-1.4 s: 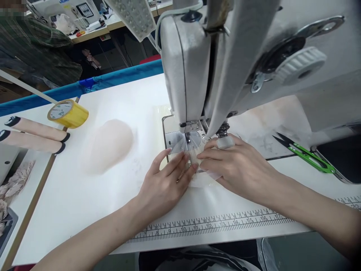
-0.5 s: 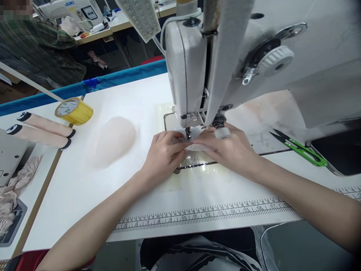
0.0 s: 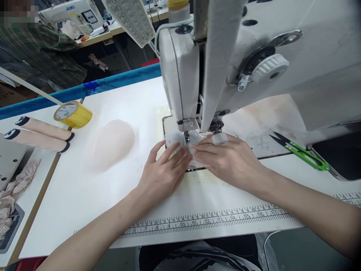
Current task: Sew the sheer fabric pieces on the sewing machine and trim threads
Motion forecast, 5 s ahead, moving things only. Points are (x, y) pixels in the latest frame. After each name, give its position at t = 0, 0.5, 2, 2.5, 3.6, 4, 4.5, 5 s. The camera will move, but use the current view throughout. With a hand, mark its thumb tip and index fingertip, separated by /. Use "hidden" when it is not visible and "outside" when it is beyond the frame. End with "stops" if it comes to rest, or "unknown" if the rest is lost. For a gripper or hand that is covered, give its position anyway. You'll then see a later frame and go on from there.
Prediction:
left hand: (184, 165)/(193, 157) (184, 157)/(192, 149) (184, 154)/(190, 143) (184, 155)/(190, 142) (183, 156)/(191, 149) (193, 170)/(193, 151) (199, 174)/(194, 149) (199, 173)/(194, 149)
right hand: (206, 151)/(199, 156) (203, 147)/(198, 151) (203, 145)/(194, 144) (205, 143)/(195, 140) (201, 151)/(198, 154) (202, 149)/(199, 151) (204, 148)/(204, 154) (201, 147)/(202, 150)

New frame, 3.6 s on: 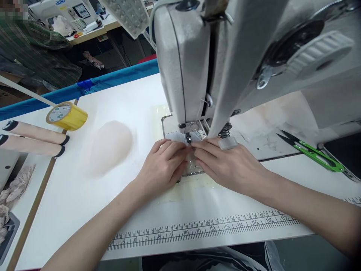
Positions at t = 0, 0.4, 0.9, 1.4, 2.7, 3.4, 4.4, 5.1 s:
left hand: (184, 159)/(192, 151) (196, 173)/(195, 153) (202, 178)/(196, 151) (202, 177)/(196, 151) (201, 170)/(195, 145) (185, 168)/(191, 167) (189, 171)/(194, 161) (190, 169)/(195, 155)
right hand: (204, 153)/(201, 157) (205, 151)/(201, 152) (206, 150)/(207, 155) (204, 148)/(205, 152) (208, 146)/(206, 150) (206, 174)/(202, 164) (209, 158)/(206, 168) (205, 151)/(198, 154)

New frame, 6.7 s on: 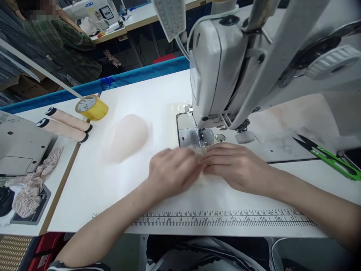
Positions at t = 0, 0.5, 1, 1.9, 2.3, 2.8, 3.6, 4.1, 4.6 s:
sheer translucent fabric piece: (201, 160) (202, 164) (205, 170) (203, 165) (205, 163) (207, 161) (206, 163) (209, 165) (211, 176)
left hand: (205, 172)/(201, 165) (194, 150)/(195, 154) (209, 167)/(199, 151) (197, 157)/(198, 156) (195, 155)/(205, 152) (195, 155)/(210, 149) (197, 158)/(204, 161) (200, 159)/(207, 159) (208, 171)/(209, 175)
right hand: (213, 164)/(203, 173) (212, 154)/(200, 138) (203, 154)/(208, 163) (210, 154)/(207, 159) (214, 155)/(214, 162) (215, 156)/(212, 160) (216, 158)/(211, 162) (222, 166)/(214, 172) (222, 167)/(221, 173)

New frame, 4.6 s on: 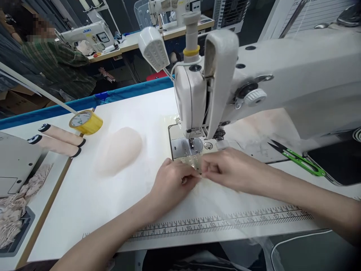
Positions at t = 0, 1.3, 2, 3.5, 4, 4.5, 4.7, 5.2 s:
sheer translucent fabric piece: (201, 182) (202, 164) (200, 163) (199, 162) (198, 158) stops
left hand: (198, 177)/(199, 181) (193, 169)/(199, 159) (194, 168)/(198, 157) (197, 171)/(198, 157) (188, 152)/(195, 154) (190, 156)/(194, 164) (192, 167)/(198, 160) (197, 174)/(197, 158)
right hand: (209, 172)/(210, 178) (205, 149)/(199, 146) (202, 152)/(201, 149) (208, 170)/(208, 168) (205, 158)/(202, 155) (206, 154)/(201, 156) (208, 156)/(204, 160) (207, 157)/(200, 159)

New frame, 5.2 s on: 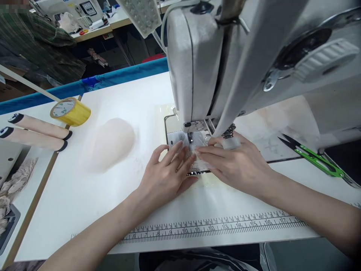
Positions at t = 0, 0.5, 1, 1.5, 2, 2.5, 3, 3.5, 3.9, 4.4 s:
sheer translucent fabric piece: (196, 157) (194, 153) (193, 153) (192, 151) (192, 151) (192, 151) (192, 150) (195, 153) (191, 152) (193, 151)
left hand: (195, 173)/(197, 155) (195, 168)/(195, 149) (194, 169)/(195, 153) (193, 165)/(194, 151) (193, 163)/(193, 147) (194, 162)/(193, 146) (193, 163)/(193, 146) (175, 149)/(173, 135) (171, 145)/(173, 137) (191, 161)/(195, 149)
right hand: (208, 154)/(199, 156) (206, 151)/(196, 150) (202, 155)/(196, 152) (203, 152)/(196, 151) (205, 150)/(196, 146) (205, 148)/(196, 142) (199, 153)/(196, 141) (226, 137)/(216, 146) (218, 152)/(202, 158) (209, 156)/(197, 159)

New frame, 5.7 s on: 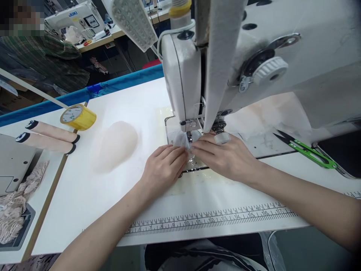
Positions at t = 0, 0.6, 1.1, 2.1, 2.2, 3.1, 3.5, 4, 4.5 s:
sheer translucent fabric piece: (189, 148) (192, 142) (192, 145) (191, 148) (192, 149) (191, 149) (190, 148) (187, 148) (173, 191)
left hand: (185, 160)/(191, 155) (189, 142)/(189, 142) (190, 156)/(194, 152) (188, 161)/(194, 152) (188, 160)/(195, 151) (189, 163)/(192, 153) (189, 157)/(191, 146) (174, 146)/(177, 139) (150, 199)/(155, 198)
right hand: (202, 148)/(195, 152) (195, 140)/(200, 142) (199, 151)/(198, 154) (200, 155)/(196, 151) (201, 154)/(196, 150) (207, 148)/(197, 149) (207, 145)/(194, 145) (208, 146)/(197, 145) (164, 194)/(171, 195)

